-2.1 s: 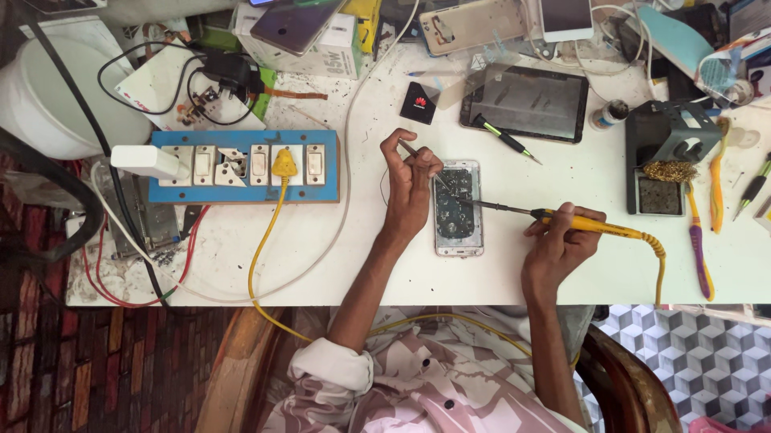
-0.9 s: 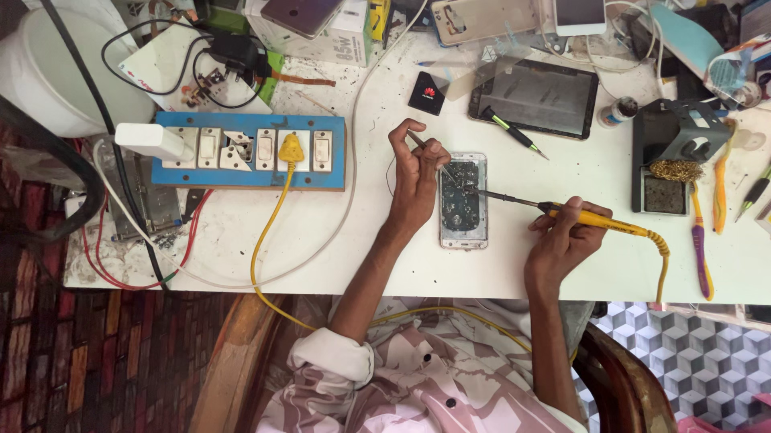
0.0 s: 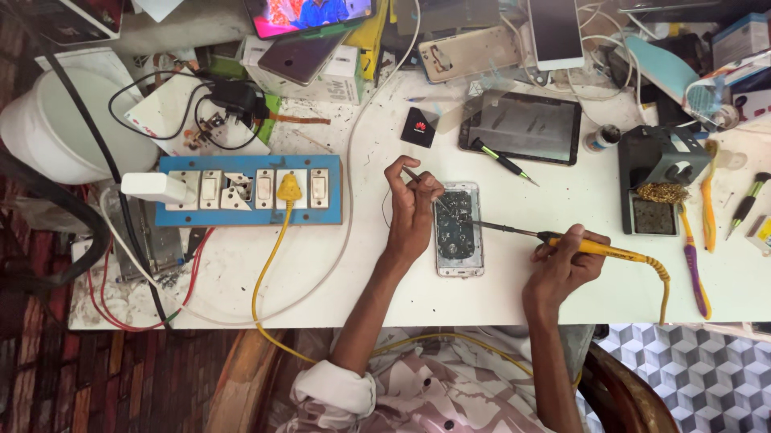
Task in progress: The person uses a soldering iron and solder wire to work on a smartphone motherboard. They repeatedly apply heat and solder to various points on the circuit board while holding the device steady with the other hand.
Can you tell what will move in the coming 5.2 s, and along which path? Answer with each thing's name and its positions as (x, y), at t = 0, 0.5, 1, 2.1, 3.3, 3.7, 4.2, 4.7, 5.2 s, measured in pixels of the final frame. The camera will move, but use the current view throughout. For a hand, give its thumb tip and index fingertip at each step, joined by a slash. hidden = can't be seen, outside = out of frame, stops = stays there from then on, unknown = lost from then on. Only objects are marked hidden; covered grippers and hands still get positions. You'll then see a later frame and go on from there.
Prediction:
yellow soldering iron: (578, 244) (579, 243) (576, 243) (574, 258) (577, 251) (575, 251) (574, 249) (575, 256) (578, 261)
metal tweezers: (426, 189) (424, 189) (424, 190) (422, 194) (419, 195) (418, 197) (415, 193) (419, 202) (415, 201)
left hand: (429, 177)/(420, 164) (426, 181)/(417, 167) (427, 183)/(419, 166) (424, 187)/(418, 170) (424, 190)/(417, 174) (427, 194)/(417, 175) (420, 187)/(411, 172) (427, 196)/(419, 185) (424, 196)/(415, 185)
right hand: (578, 227)/(572, 236) (581, 225)/(571, 235) (576, 226)/(568, 239) (573, 239)/(568, 250) (574, 234)/(568, 246) (574, 235)/(572, 245) (573, 232)/(567, 244) (579, 238)/(576, 249) (579, 242)/(574, 255)

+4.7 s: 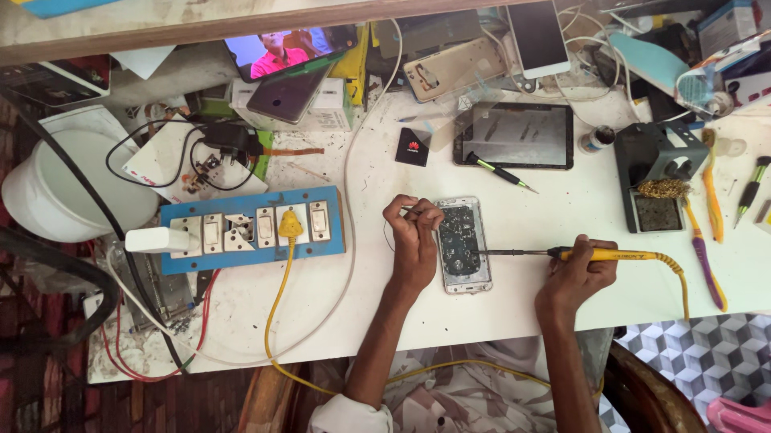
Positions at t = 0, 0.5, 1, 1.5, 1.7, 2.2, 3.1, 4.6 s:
yellow soldering iron: (583, 254) (587, 259) (578, 253) (568, 247) (568, 248) (575, 261) (574, 257) (575, 245)
metal tweezers: (420, 216) (416, 216) (409, 211) (409, 206) (410, 207) (410, 205) (421, 212) (418, 205)
left hand: (428, 210)/(419, 200) (425, 210)/(415, 200) (415, 204)/(404, 195) (413, 198)/(403, 191) (415, 199)/(404, 192) (415, 196)/(402, 190) (423, 202)/(412, 195) (420, 196)/(410, 188)
right hand: (585, 236)/(584, 247) (586, 240)/(582, 253) (576, 237)/(569, 247) (565, 233)/(560, 240) (563, 233)/(559, 241) (573, 246)/(573, 252) (570, 241)/(571, 248) (569, 231)/(569, 240)

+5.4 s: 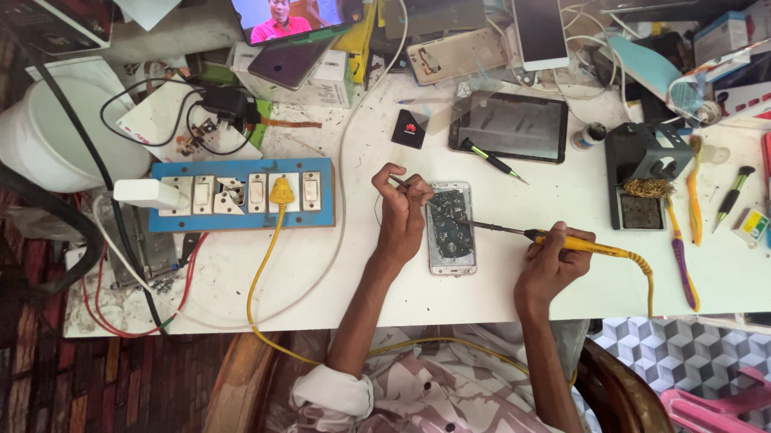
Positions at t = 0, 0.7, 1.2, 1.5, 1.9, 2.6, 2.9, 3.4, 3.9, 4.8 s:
metal tweezers: (413, 191) (410, 193) (406, 187) (406, 190) (406, 192) (407, 194) (410, 199) (392, 193) (417, 204) (417, 195)
left hand: (415, 182)/(408, 174) (418, 184)/(406, 178) (413, 179)/(403, 173) (412, 182)/(402, 173) (410, 185)/(401, 177) (412, 187)/(403, 179) (414, 193)/(407, 182) (391, 182)/(381, 175) (408, 191)/(400, 183) (417, 183)/(415, 167)

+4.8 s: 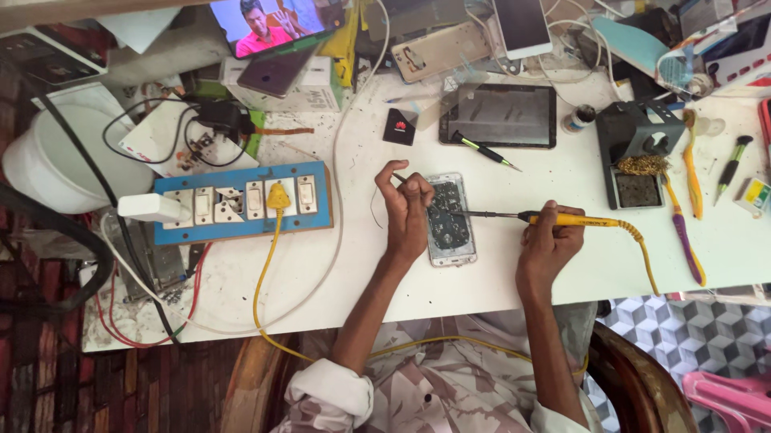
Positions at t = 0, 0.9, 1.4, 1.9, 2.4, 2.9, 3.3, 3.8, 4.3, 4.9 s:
yellow soldering iron: (557, 218) (555, 224) (553, 223) (563, 229) (570, 231) (565, 225) (574, 233) stops
left hand: (414, 180)/(411, 164) (417, 183)/(411, 174) (415, 180)/(411, 171) (415, 172)/(406, 153) (417, 175)/(408, 156) (419, 177)/(409, 156) (409, 173)/(399, 153) (412, 172)/(405, 156) (413, 177)/(406, 162) (417, 186)/(408, 173)
right hand: (552, 202)/(547, 212) (546, 207)/(544, 218) (547, 206)/(543, 217) (560, 214)/(556, 226) (567, 214)/(560, 225) (560, 209)/(556, 222) (570, 217)/(567, 223) (576, 216)/(573, 225) (572, 216)/(568, 225) (572, 219)/(568, 231)

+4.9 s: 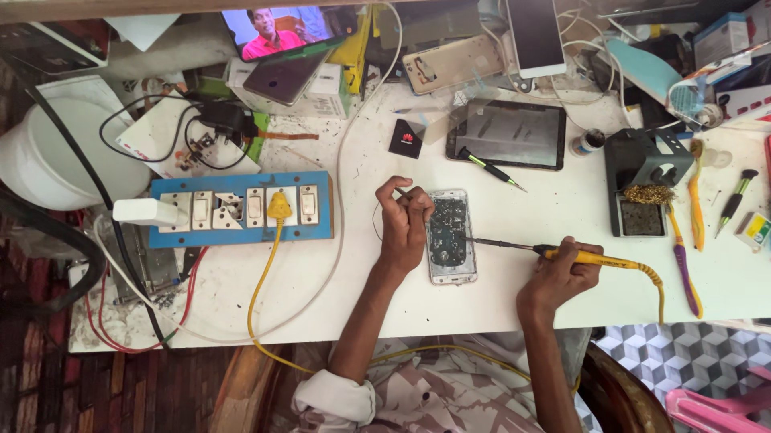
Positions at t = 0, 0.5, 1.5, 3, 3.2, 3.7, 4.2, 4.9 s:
yellow soldering iron: (572, 255) (572, 257) (560, 270) (570, 259) (571, 257) (572, 253) stops
metal tweezers: (414, 201) (420, 205) (427, 214) (415, 207) stops
right hand: (572, 238)/(566, 250) (572, 241)/(569, 249) (555, 253)/(553, 261) (569, 243)/(565, 249) (570, 241)/(566, 247) (570, 237)/(566, 244) (571, 237)/(566, 245) (573, 232)/(566, 237)

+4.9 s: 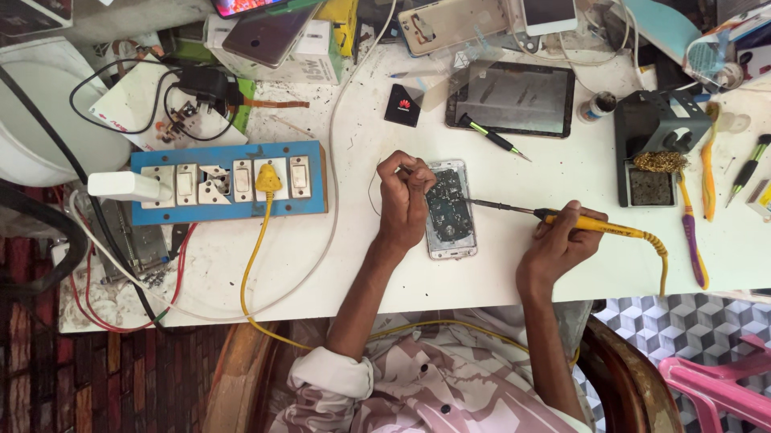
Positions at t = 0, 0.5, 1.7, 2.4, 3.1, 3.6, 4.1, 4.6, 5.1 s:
metal tweezers: (417, 178) (418, 175) (422, 175) (425, 176) (428, 174) (432, 174) (422, 170) (415, 171) (413, 173)
left hand: (421, 170)/(414, 161) (422, 168)/(416, 159) (428, 166)/(420, 157) (433, 164)/(424, 158) (436, 165)/(428, 155) (442, 167)/(434, 159) (427, 165)/(420, 154) (417, 165)/(412, 153) (416, 165)/(411, 152)

